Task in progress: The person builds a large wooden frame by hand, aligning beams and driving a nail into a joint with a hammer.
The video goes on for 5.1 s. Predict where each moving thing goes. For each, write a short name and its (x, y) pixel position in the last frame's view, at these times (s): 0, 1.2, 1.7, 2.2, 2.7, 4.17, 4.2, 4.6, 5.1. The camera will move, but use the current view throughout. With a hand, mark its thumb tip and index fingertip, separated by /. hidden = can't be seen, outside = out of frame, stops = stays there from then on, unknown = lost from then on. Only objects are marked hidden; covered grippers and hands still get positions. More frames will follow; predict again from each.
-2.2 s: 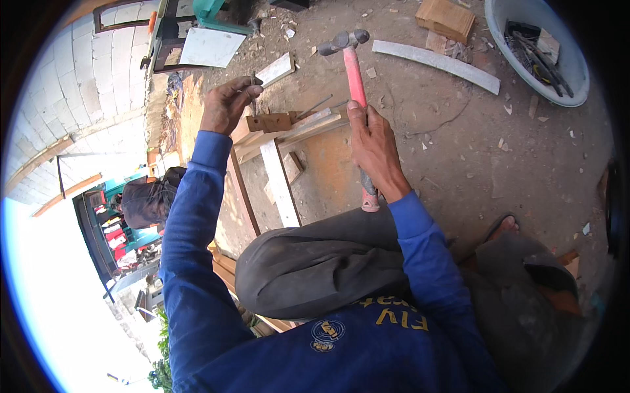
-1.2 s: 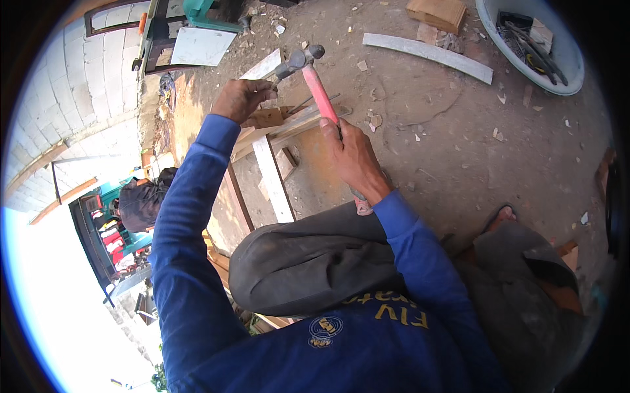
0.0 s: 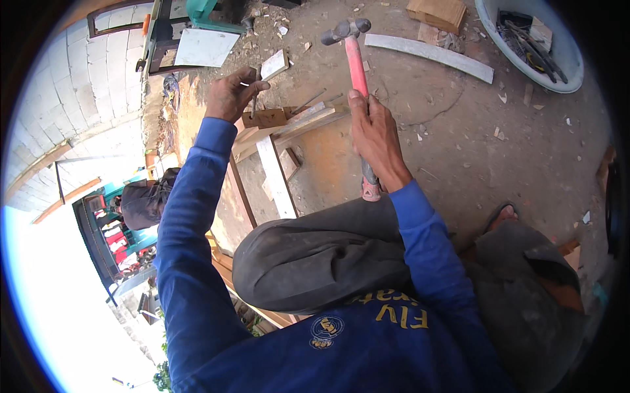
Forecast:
ball-peen hammer with red handle: (360, 88) (348, 81) (394, 74) (394, 82) (364, 86) (377, 91) (384, 88) (442, 73) (446, 98)
long metal nail-like chisel: (256, 93) (266, 93) (274, 92) (274, 98) (256, 92) (278, 92) (277, 91) (276, 95) (283, 93)
left hand: (266, 84)/(258, 81) (277, 98)/(272, 89) (281, 98)/(276, 90) (282, 103)/(280, 95) (270, 83)/(259, 82) (283, 97)/(281, 92) (284, 95)/(283, 88) stops
right hand: (355, 92)/(358, 115) (345, 90)/(345, 112) (375, 87)/(367, 104) (389, 83)/(377, 107) (362, 91)/(359, 115) (366, 98)/(361, 119) (369, 97)/(364, 117) (410, 81)/(387, 98) (412, 99)/(386, 113)

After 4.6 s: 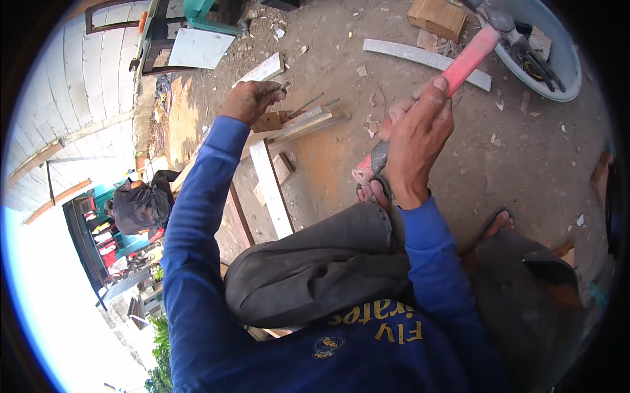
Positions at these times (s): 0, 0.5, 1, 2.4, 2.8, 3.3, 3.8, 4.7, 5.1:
ball-peen hammer with red handle: (449, 81) (451, 106) (402, 102) (378, 103) (390, 100) (411, 98) (403, 99) (358, 119) (354, 127)
long metal nail-like chisel: (274, 96) (281, 95) (287, 110) (275, 91) (273, 92) (277, 112) (284, 87) (289, 98) (295, 96)
left hand: (281, 94)/(280, 87) (286, 96)/(283, 88) (288, 105)/(287, 97) (279, 96)/(277, 90) (279, 98)/(276, 91) (276, 106)/(274, 98) (293, 81)/(289, 77) (301, 99)/(295, 92) (304, 97)/(300, 93)
right hand: (417, 87)/(391, 103) (417, 105)/(390, 119) (396, 99)/(384, 121) (355, 111)/(349, 131) (371, 104)/(357, 124) (406, 93)/(389, 114) (401, 97)/(385, 119) (364, 113)/(360, 139) (362, 121)/(363, 142)

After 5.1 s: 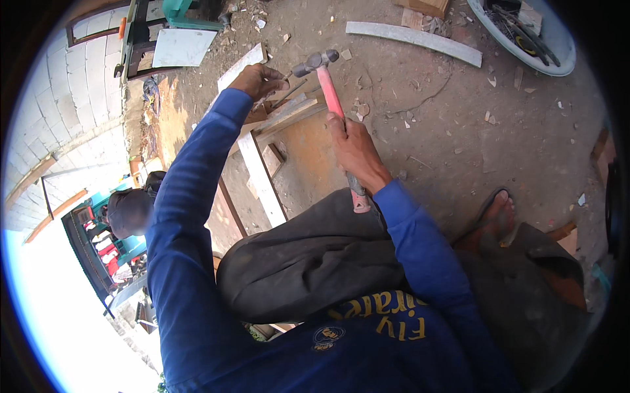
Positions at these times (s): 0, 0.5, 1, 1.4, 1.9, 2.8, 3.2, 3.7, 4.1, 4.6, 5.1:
ball-peen hammer with red handle: (336, 112) (335, 110) (409, 70) (403, 66) (390, 74) (357, 102) (343, 115) (395, 89) (365, 91) (361, 85) (438, 42)
long metal nail-like chisel: (276, 86) (279, 86) (284, 89) (290, 89) (259, 81) (281, 88) (283, 91) (271, 82) (265, 84) (272, 87) (277, 81)
left hand: (285, 87)/(280, 83) (285, 88)/(279, 82) (293, 85)/(289, 83) (294, 86)/(290, 82) (271, 68)/(268, 62) (283, 88)/(283, 85) (284, 89)/(283, 85) (278, 82)/(276, 75) (275, 71)/(276, 67) (277, 82)/(279, 76) (281, 80)/(280, 78)
right hand: (343, 105)/(347, 126) (343, 99)/(345, 122) (409, 61)/(396, 83) (396, 60)/(387, 83) (388, 69)/(372, 93) (364, 92)/(358, 119) (348, 105)/(346, 127) (391, 81)/(381, 101) (361, 88)/(355, 112) (354, 88)/(346, 116) (420, 45)/(391, 70)

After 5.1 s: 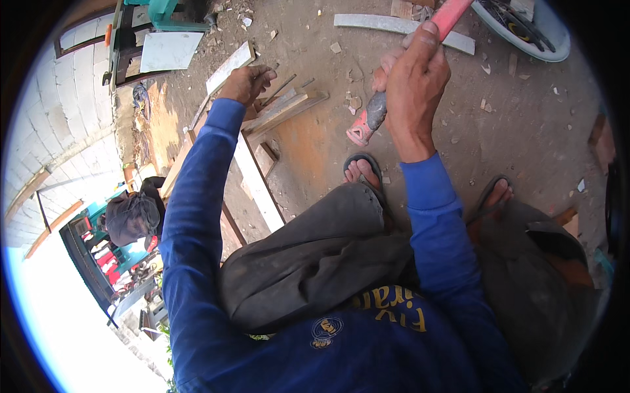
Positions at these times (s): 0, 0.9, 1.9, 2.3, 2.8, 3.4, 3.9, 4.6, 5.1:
ball-peen hammer with red handle: (433, 29) (413, 55) (365, 71) (331, 99) (326, 101) (369, 66) (374, 78) (366, 72) (343, 101)
long metal nail-like chisel: (266, 78) (268, 89) (252, 76) (265, 80) (261, 81) (265, 81) (267, 83) (275, 93) (273, 93)
left hand: (270, 76)/(269, 74) (299, 89)/(291, 89) (259, 70)/(261, 61) (269, 79)/(274, 72) (267, 78)/(270, 76) (271, 77)/(274, 76) (301, 81)/(281, 72) (300, 82)/(293, 80) (299, 87)/(292, 85)
right hand: (414, 32)/(385, 60) (405, 48)/(392, 76) (358, 65)/(351, 93) (324, 102)/(325, 128) (332, 90)/(338, 119) (366, 66)/(362, 99) (372, 74)/(373, 99) (357, 80)/(359, 108) (362, 92)/(365, 120)

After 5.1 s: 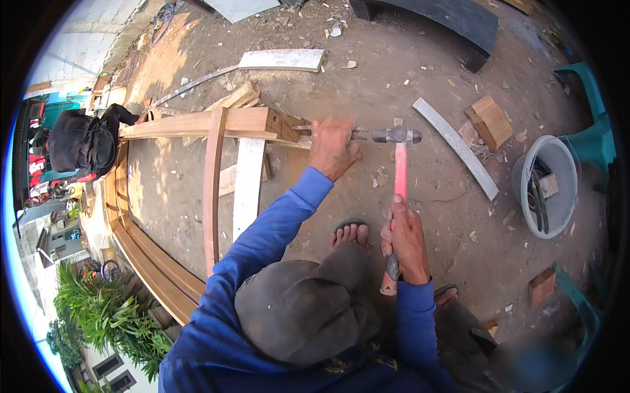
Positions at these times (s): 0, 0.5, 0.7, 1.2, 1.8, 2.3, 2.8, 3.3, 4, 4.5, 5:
ball-peen hammer with red handle: (400, 195) (446, 192) (447, 187) (453, 188) (450, 189) (440, 188) (382, 194) (400, 194) (424, 196) (432, 199) (392, 187)
long metal nail-like chisel: (328, 129) (325, 129) (326, 131) (326, 132) (339, 132) (310, 119) (311, 119) (312, 116) (317, 119) (321, 111) (316, 114)
left hand: (354, 142)/(351, 136) (373, 137)/(360, 137) (374, 140)/(361, 142) (369, 128)/(357, 133) (382, 158)/(371, 154) (361, 122)/(348, 126) (351, 120)/(345, 121) (353, 116)/(345, 119) (348, 126)/(342, 125) (346, 113)/(342, 115) (349, 117)/(347, 117)
right hand: (421, 200)/(407, 219) (453, 190)/(434, 206) (450, 186)/(432, 204) (454, 190)/(437, 207) (451, 188)/(434, 206) (434, 190)/(416, 208) (391, 200)/(374, 219) (407, 198)/(387, 216) (426, 200)/(400, 215) (430, 203)/(402, 214) (418, 194)/(398, 213)

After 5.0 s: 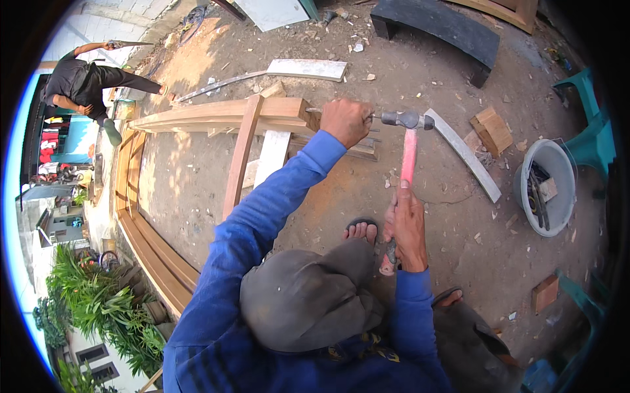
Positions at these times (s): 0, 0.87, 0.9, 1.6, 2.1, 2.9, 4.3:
ball-peen hammer with red handle: (406, 179) (473, 189) (494, 206) (465, 191) (426, 190) (426, 192) (520, 242)
left hand: (370, 119)/(369, 119) (368, 120)/(360, 119) (368, 120)/(361, 120) (362, 119)/(359, 119) (362, 119)/(358, 119) (363, 118)/(360, 117) (355, 116)/(354, 115)
right hand: (428, 186)/(409, 203) (475, 195)/(450, 207) (488, 204)/(461, 212) (466, 196)/(443, 205) (425, 190)/(405, 208) (426, 191)/(405, 206) (525, 233)/(502, 224)

